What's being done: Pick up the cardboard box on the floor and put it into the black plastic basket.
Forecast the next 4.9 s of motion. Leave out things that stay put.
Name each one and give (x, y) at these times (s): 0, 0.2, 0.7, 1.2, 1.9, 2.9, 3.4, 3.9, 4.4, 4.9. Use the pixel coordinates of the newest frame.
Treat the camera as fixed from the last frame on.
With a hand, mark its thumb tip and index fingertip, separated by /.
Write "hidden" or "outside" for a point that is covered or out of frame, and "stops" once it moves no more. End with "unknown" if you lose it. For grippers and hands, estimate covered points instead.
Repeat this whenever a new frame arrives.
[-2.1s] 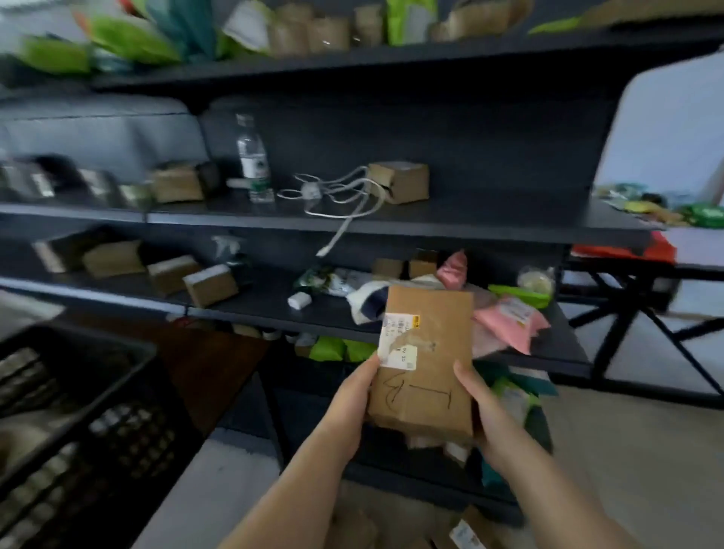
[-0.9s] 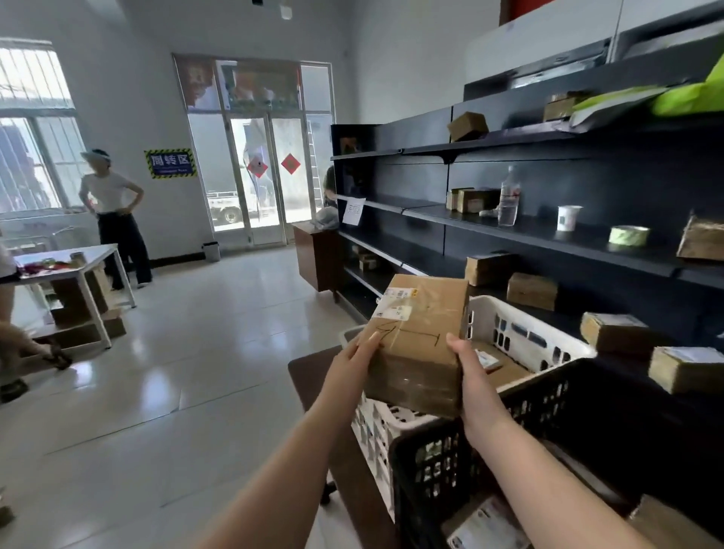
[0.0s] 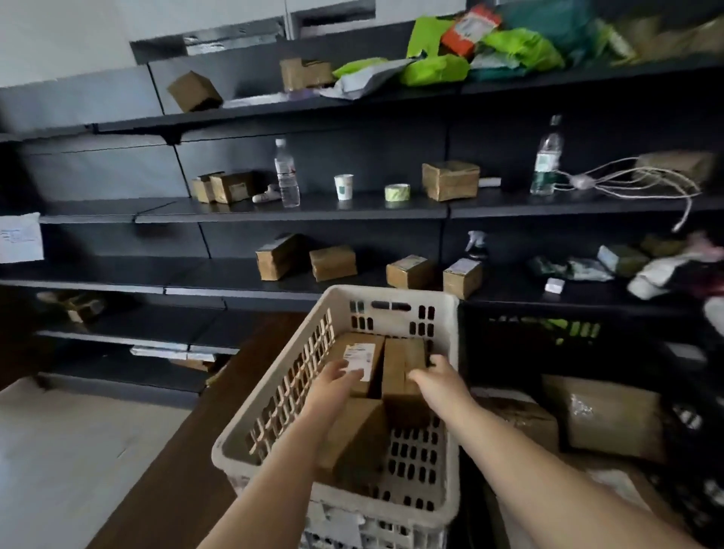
cardboard box with small label and handwriting: (404, 379) (423, 381) hidden hidden hidden hidden hidden hidden hidden hidden
worn cardboard box with label across its seam: hidden hidden outside outside outside outside outside outside (495, 344) (469, 399)
left hand: (360, 366)/(349, 357) (449, 343)/(445, 336) outside outside outside/(717, 478) outside outside outside (490, 355)/(438, 363) (507, 375)/(487, 369)
right hand: (407, 370)/(426, 352) (491, 359)/(499, 341) outside outside outside outside outside outside (534, 331)/(496, 330) (551, 358)/(530, 337)

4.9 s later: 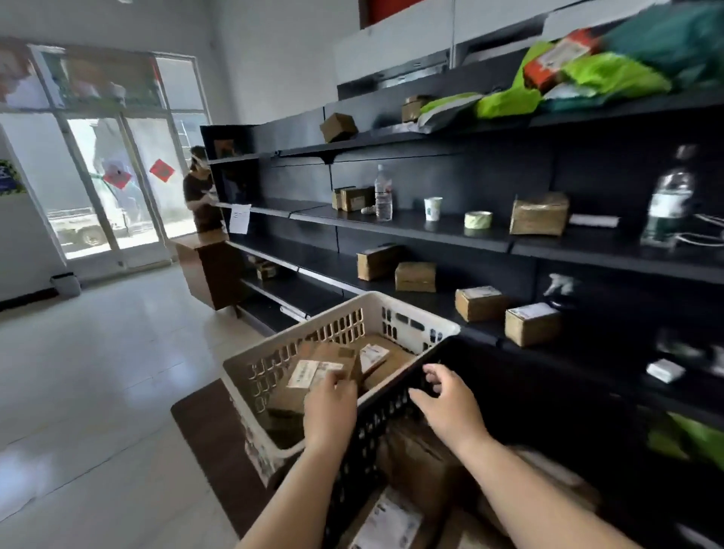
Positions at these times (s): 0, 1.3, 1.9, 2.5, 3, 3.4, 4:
left hand: (351, 380)/(350, 373) outside outside outside outside outside outside
right hand: (409, 388)/(418, 368) outside outside outside outside outside outside

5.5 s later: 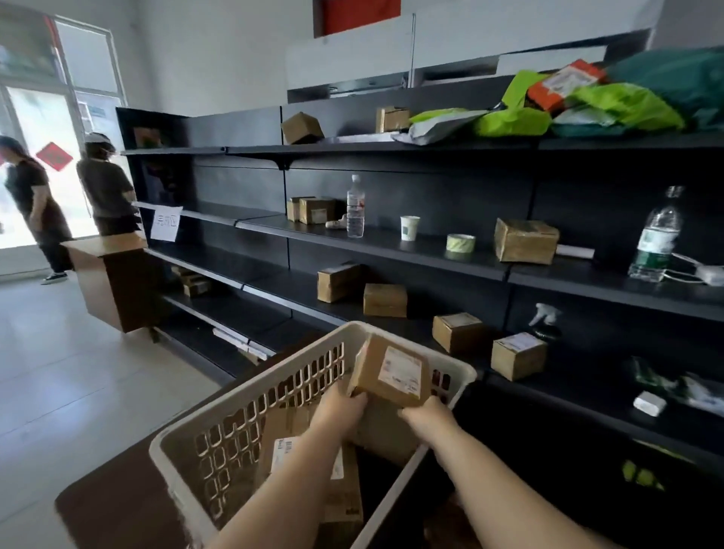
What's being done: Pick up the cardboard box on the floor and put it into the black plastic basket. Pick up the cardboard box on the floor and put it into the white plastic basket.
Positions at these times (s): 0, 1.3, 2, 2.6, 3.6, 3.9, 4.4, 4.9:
left hand: (365, 386)/(352, 376) outside outside outside outside outside outside outside
right hand: (398, 398)/(410, 393) outside outside outside outside outside outside outside

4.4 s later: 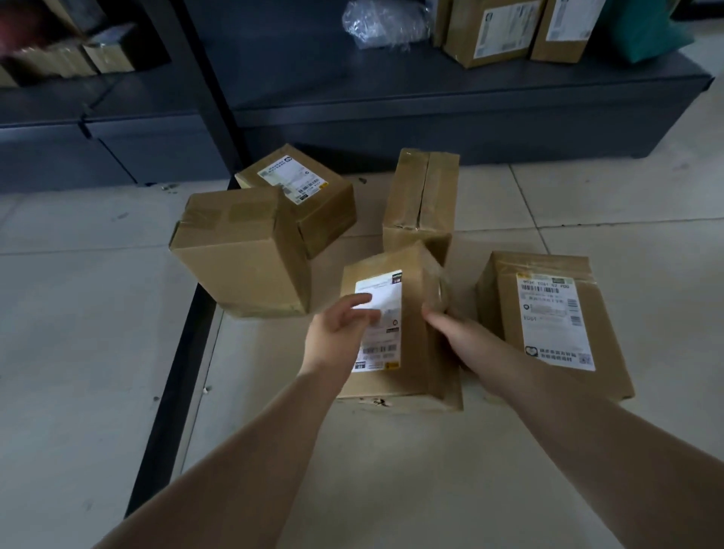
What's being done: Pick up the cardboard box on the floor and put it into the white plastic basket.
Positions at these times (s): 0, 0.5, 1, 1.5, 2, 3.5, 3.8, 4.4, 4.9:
cardboard box with a hole in one end: (396, 331) (402, 334) (415, 276) (583, 297) (574, 275) hidden hidden hidden hidden
left hand: (366, 319)/(374, 300) (358, 326)/(353, 319) (364, 269)/(356, 250) (506, 275)/(508, 265) (505, 267)/(544, 281) unknown
right hand: (414, 304)/(420, 308) (429, 329)/(439, 313) (436, 281)/(458, 245) (664, 271)/(640, 280) (647, 275)/(612, 276) unknown

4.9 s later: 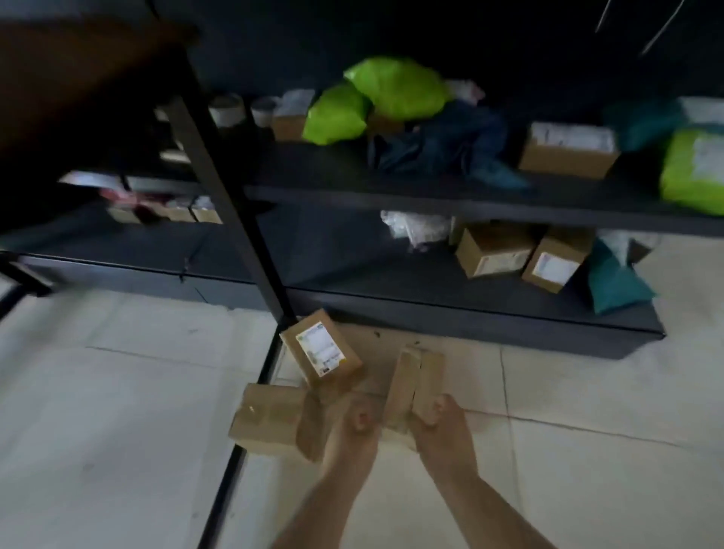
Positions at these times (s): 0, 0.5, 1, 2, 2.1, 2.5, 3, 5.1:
long cardboard box with taped seam: (414, 391) (418, 402) (407, 416) (396, 439) (396, 439) (396, 439) (396, 439) hidden
large cardboard box marked 1-2: (278, 421) (278, 421) (278, 421) (277, 422) (286, 422) (314, 449) (330, 461) (425, 395)
left hand: (387, 415)/(384, 410) (399, 422)/(400, 412) (377, 418)/(374, 420) (252, 412)/(240, 405) (259, 405)/(256, 400) (283, 390)/(288, 407) (306, 432)/(315, 451) (384, 382)/(411, 392)
right hand: (406, 414)/(424, 406) (397, 423)/(442, 403) (387, 449)/(396, 411) (278, 449)/(292, 400) (286, 442)/(301, 401) (340, 402)/(346, 388) (345, 447)/(353, 441) (462, 401)/(442, 401)

